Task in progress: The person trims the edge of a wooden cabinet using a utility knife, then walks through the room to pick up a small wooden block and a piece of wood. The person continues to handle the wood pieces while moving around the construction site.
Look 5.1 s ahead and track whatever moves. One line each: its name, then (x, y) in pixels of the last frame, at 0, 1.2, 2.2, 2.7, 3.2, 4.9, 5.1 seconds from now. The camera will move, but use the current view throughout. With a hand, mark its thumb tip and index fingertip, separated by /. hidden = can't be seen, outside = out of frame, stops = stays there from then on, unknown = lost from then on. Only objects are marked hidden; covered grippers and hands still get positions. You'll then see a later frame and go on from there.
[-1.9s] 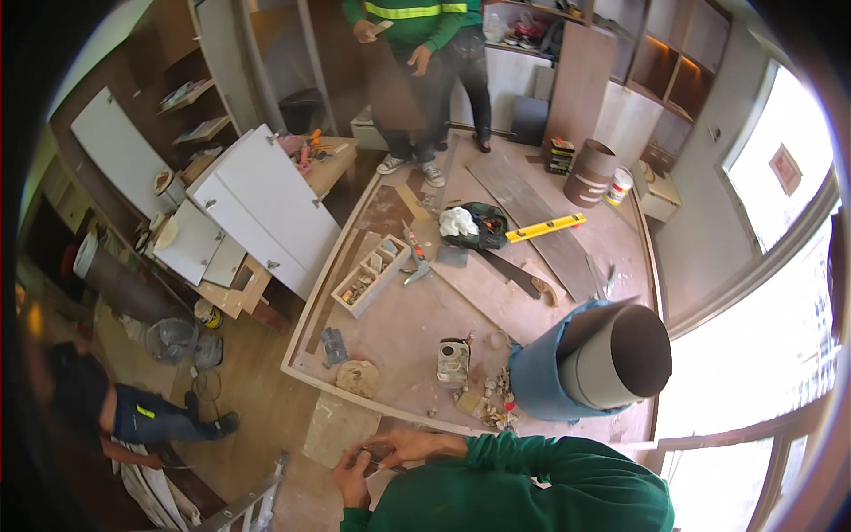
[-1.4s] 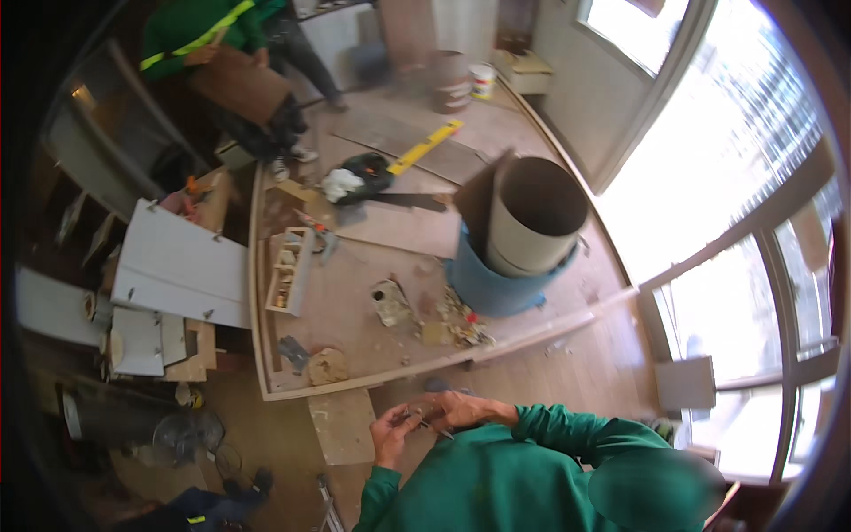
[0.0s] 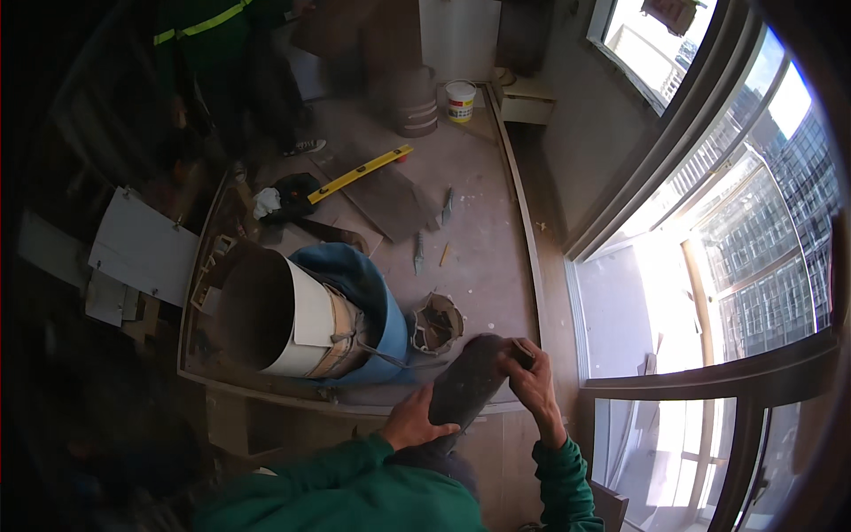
folded sandpaper sheet (dark grit, tan printed back): (521, 355) (616, 147) (544, 83) (528, 117) (505, 123) (402, 8) (398, 19)
left hand: (457, 431)/(427, 382) (474, 239)/(471, 253) (429, 230)/(446, 242) (463, 269)/(464, 280) (317, 221)/(327, 233) (331, 18)/(330, 20) (319, 17)/(318, 19)
right hand: (505, 355)/(501, 346) (600, 136)/(601, 145) (525, 84)/(528, 84) (522, 118)/(521, 124) (492, 125)/(496, 132) (398, 7)/(400, 10) (395, 18)/(398, 23)

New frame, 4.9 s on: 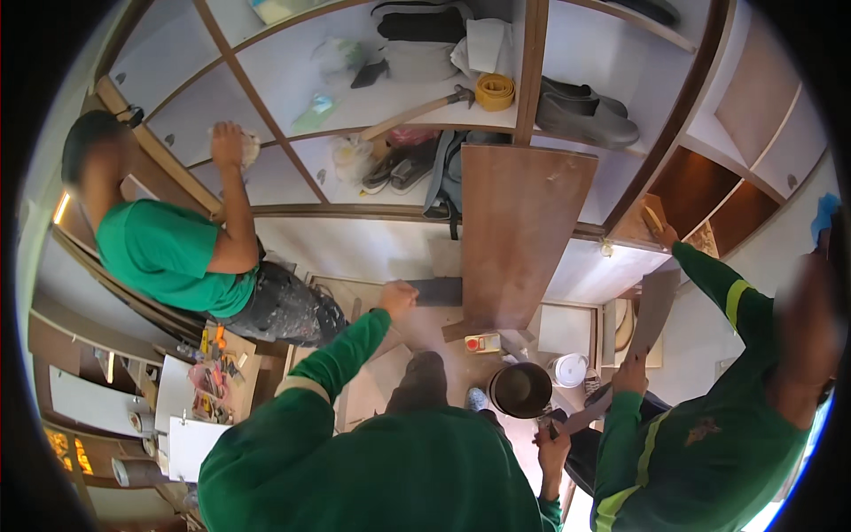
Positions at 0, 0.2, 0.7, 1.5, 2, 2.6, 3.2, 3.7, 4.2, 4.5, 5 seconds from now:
folded sandpaper sheet (dark grit, tan printed back): (548, 426) (535, 441) (474, 403) (463, 396) (474, 410) (446, 436) (432, 462) (419, 456) (408, 462) (422, 458) (475, 467)
left hand: (415, 292)/(413, 296) (386, 227)/(385, 228) (385, 201)/(379, 182) (394, 170)/(391, 165) (417, 202)/(410, 190) (380, 192)/(383, 192) (410, 155)/(411, 150) (451, 150)/(452, 144) (444, 139)/(444, 137) (413, 133)/(415, 134) (455, 310)/(454, 309)
right hand: (542, 422)/(544, 418) (531, 432)/(533, 428) (467, 395)/(473, 396) (457, 387)/(462, 388) (467, 401)/(472, 403) (450, 417)/(449, 422) (438, 446)/(436, 450) (415, 445)/(416, 451) (407, 453)/(407, 456) (418, 452)/(416, 455) (472, 462)/(474, 461)

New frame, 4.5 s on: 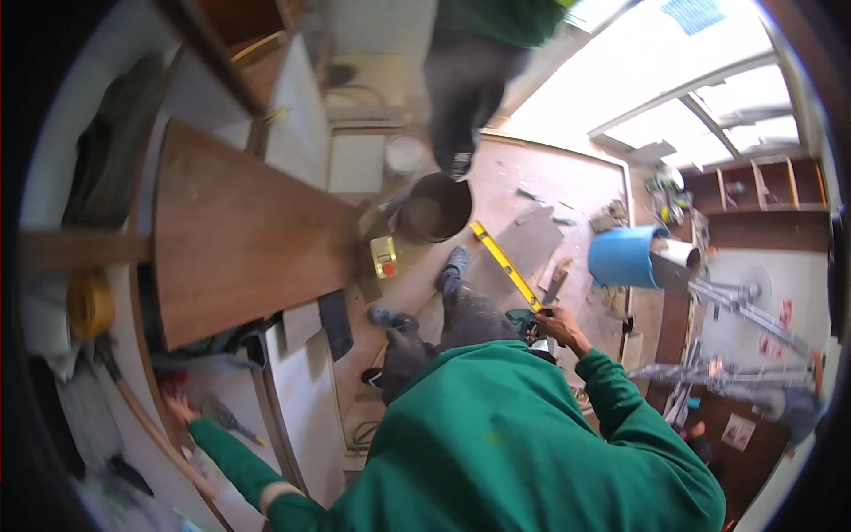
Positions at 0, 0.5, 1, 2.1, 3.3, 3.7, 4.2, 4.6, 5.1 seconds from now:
folded sandpaper sheet (dark grit, tan printed back): (544, 313) (546, 257) (605, 210) (678, 138) (675, 148) (687, 137) (695, 171) (714, 213) (714, 256)
thin white cigarette-like stick: hidden (396, 333) (568, 165) hidden hidden hidden hidden hidden hidden
left hand: (164, 381)/(164, 376) (379, 307)/(376, 308) (583, 191)/(578, 186) (677, 136)/(679, 139) (679, 149)/(675, 152) (689, 131)/(688, 137) (695, 168)/(693, 170) (716, 209)/(716, 212) (718, 252)/(717, 259)
right hand: (539, 319)/(541, 319) (542, 261)/(539, 258) (609, 208)/(594, 210) (681, 133)/(676, 138) (674, 150)/(677, 154) (687, 137)/(690, 143) (698, 177)/(698, 179) (714, 219)/(711, 220) (711, 261)/(708, 262)

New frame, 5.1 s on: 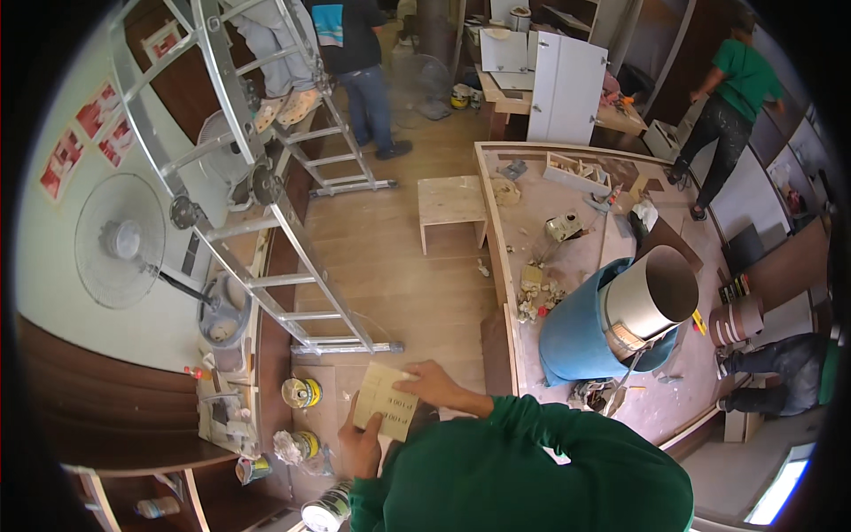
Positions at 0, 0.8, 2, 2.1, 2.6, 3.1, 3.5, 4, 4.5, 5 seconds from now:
folded sandpaper sheet (dark grit, tan printed back): (386, 400) (432, 212) (378, 163) (370, 157) (366, 128) (374, 78) (373, 72) (371, 48) (339, 30) (336, 20)
thin white cigarette-like stick: hidden hidden hidden hidden (365, 132) (374, 82) (365, 66) (356, 48) (349, 35) (342, 34)
left hand: (380, 415)/(364, 392) (418, 219)/(409, 196) (374, 179)/(374, 157) (364, 167)/(356, 149) (333, 175)/(327, 178) (348, 121)/(348, 126) (365, 73)/(367, 82) (376, 48)/(373, 52) (331, 26)/(342, 27) (331, 17)/(339, 20)
right hand: (398, 382)/(400, 379) (436, 203)/(433, 210) (378, 154)/(382, 162) (372, 144)/(376, 152) (369, 117)/(372, 119) (377, 74)/(381, 76) (374, 68)/(377, 70) (369, 43)/(370, 47) (354, 32)/(356, 41) (350, 31)/(348, 37)

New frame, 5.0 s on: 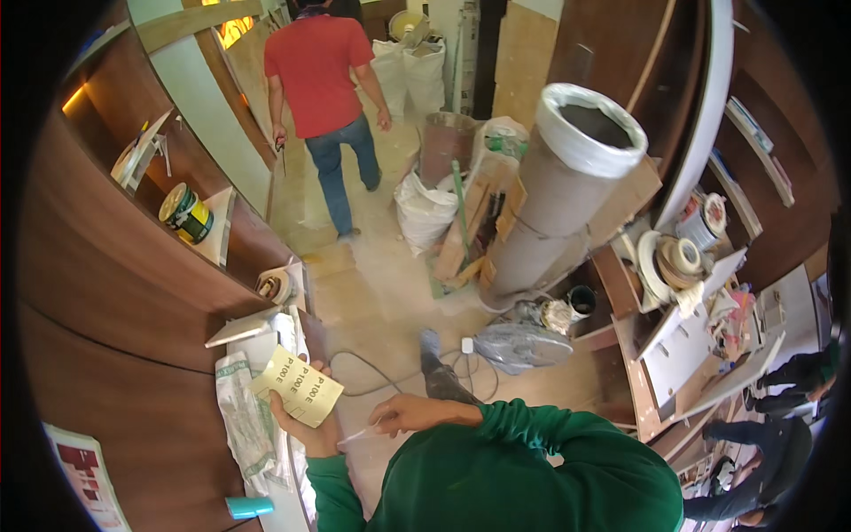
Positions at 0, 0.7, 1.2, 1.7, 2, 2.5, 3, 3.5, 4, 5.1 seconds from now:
folded sandpaper sheet (dark grit, tan printed back): (296, 387) (268, 249) (265, 211) (287, 137) (297, 111) (361, 57) (414, 53) (437, 71) (424, 63) (424, 67)
thin white cigarette-like stick: (354, 436) hidden hidden hidden hidden (362, 60) (412, 54) hidden hidden hidden
left hand: (275, 390)/(299, 361) (320, 353)/(324, 360) (271, 214)/(271, 220) (297, 134)/(292, 141) (307, 108)/(302, 114) (357, 61)/(363, 54) (400, 43)/(406, 41) (407, 27)/(409, 26) (408, 33)/(411, 31) (410, 34)/(418, 33)
right hand: (376, 425)/(373, 425) (376, 203)/(379, 207) (357, 168)/(360, 173) (365, 122)/(368, 126) (348, 82)/(349, 85) (359, 55)/(370, 61) (414, 51)/(415, 55) (439, 69)/(440, 72) (425, 60)/(426, 64) (424, 64)/(422, 67)

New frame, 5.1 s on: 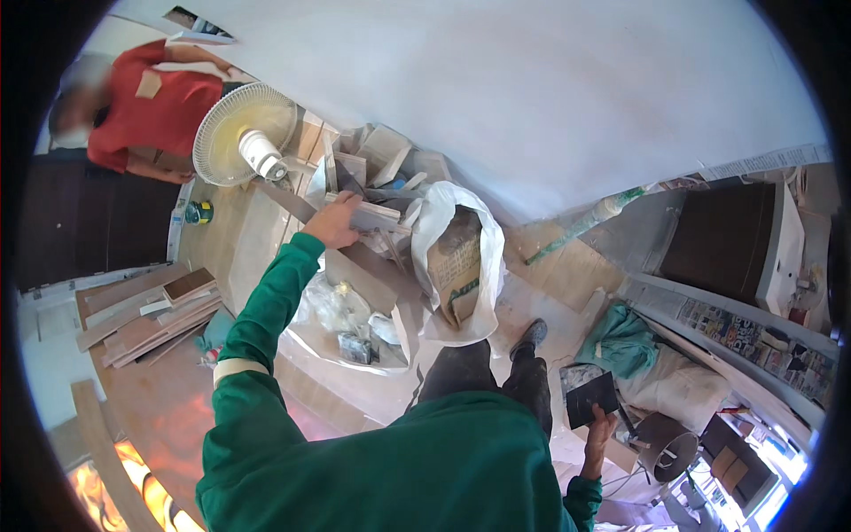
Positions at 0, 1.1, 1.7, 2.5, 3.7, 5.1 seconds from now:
folded sandpaper sheet (dark grit, tan printed back): (592, 399) (583, 413) (581, 399) (569, 410) (569, 415) (611, 410)
long brown laminated board: (340, 243) (377, 238) (377, 238) (339, 255) (360, 251) hidden
small wooden block: hidden hidden hidden (329, 153) (361, 178) (619, 412)
left hand: (353, 235)/(358, 199) (352, 158)/(352, 155) (351, 171)/(351, 166) (376, 290)/(365, 275) (344, 174)/(357, 153) (621, 408)/(618, 399)
right hand: (598, 406)/(593, 409) (588, 418)/(583, 417) (583, 409)/(581, 405) (575, 415)/(568, 421) (568, 419)/(560, 421) (640, 452)/(640, 445)

